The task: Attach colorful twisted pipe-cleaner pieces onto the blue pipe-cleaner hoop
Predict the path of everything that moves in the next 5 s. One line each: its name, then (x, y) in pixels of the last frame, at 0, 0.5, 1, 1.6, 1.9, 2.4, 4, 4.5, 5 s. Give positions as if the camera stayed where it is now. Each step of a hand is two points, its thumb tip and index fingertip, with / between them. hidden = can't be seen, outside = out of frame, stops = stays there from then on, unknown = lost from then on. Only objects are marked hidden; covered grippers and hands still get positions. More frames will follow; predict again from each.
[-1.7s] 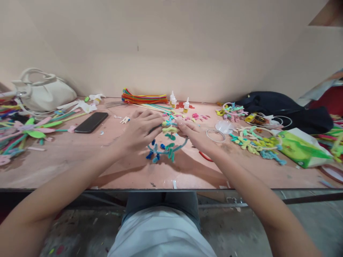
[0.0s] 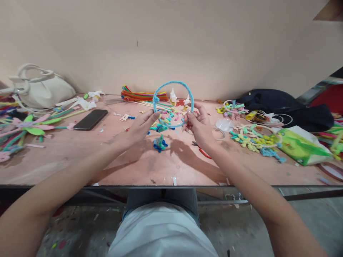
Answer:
blue pipe-cleaner hoop with dangling pieces: (173, 104) (175, 101) (171, 104) (173, 91) (174, 63) (183, 34) (178, 138) stops
left hand: (165, 110)/(155, 122) (156, 103)/(149, 117) (162, 107)/(157, 119) (147, 76)/(147, 98) (142, 32)/(153, 58) (149, 35)/(168, 73) (163, 126)/(163, 129) (172, 150)/(180, 144) (173, 146)/(181, 144)
right hand: (185, 110)/(189, 106) (186, 109)/(189, 106) (181, 111)/(183, 110) (188, 83)/(186, 85) (187, 55)/(192, 50) (202, 22)/(199, 22) (192, 129)/(188, 128) (204, 111)/(201, 112) (212, 118)/(208, 116)

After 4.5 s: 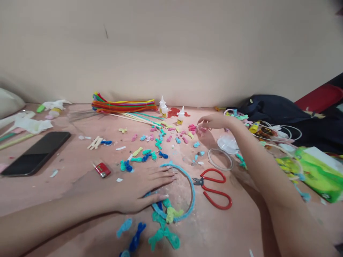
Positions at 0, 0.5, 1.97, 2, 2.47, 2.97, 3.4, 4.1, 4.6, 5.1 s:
string of pink twisted pipe-cleaner pieces: (198, 130) (202, 131) (186, 85) (187, 88) (170, 163) (162, 182) (162, 187) (156, 184) (151, 185) (159, 177)
left hand: (165, 199)/(175, 180) (166, 192)/(177, 181) (180, 118)/(170, 122) (177, 118)/(166, 124) (149, 170)/(147, 168) unknown
right hand: (202, 125)/(198, 125) (212, 133)/(206, 128) (197, 62)/(206, 73) (199, 65)/(207, 76) (198, 152)/(201, 159) (196, 182)/(200, 188) (185, 185)/(181, 181) (154, 175)/(150, 178) (156, 199)/(145, 175) (146, 163)/(150, 173)

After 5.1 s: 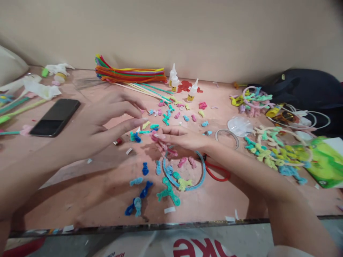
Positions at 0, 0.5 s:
string of pink twisted pipe-cleaner pieces: (167, 150) (184, 126)
left hand: (143, 122)/(144, 126) (124, 80)/(105, 98)
right hand: (156, 136)/(158, 145) (183, 102)/(184, 108)

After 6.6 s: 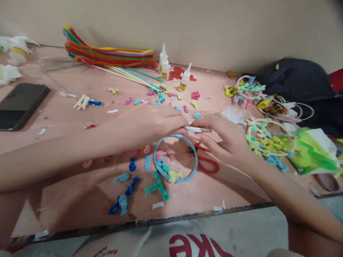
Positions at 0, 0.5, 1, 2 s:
white tape strip: (193, 129) (187, 119) (179, 120) (171, 121)
left hand: (183, 127)/(184, 130) (179, 123)/(169, 122) (163, 119)/(151, 128) (160, 124)/(149, 120)
right hand: (195, 136)/(189, 129) (206, 96)/(202, 112) (214, 97)/(212, 71) (180, 126)/(172, 131)

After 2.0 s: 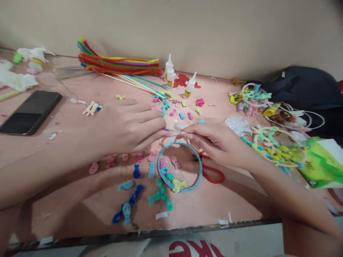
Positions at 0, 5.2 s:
white tape strip: (177, 131) (158, 136)
left hand: (167, 134)/(155, 128) (147, 147)/(154, 139)
right hand: (186, 136)/(177, 140) (159, 132)/(165, 141)

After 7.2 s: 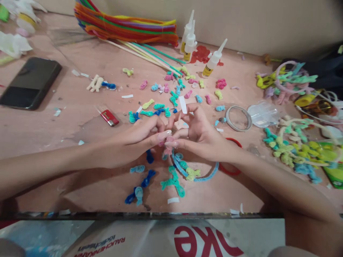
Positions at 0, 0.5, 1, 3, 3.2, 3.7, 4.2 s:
string of pink twisted pipe-cleaner pieces: (168, 143) (157, 141) (159, 139) (171, 131) (175, 131) (169, 137) (175, 141)
white tape strip: (183, 105) (202, 99) (206, 98) (197, 113) (192, 124) (183, 141) (183, 142)
right hand: (169, 145)/(181, 118) (188, 141)/(200, 116) (192, 135)/(205, 110) (201, 115)/(200, 126) (197, 121)/(204, 136) (183, 138)/(194, 145) (184, 139)/(193, 146)

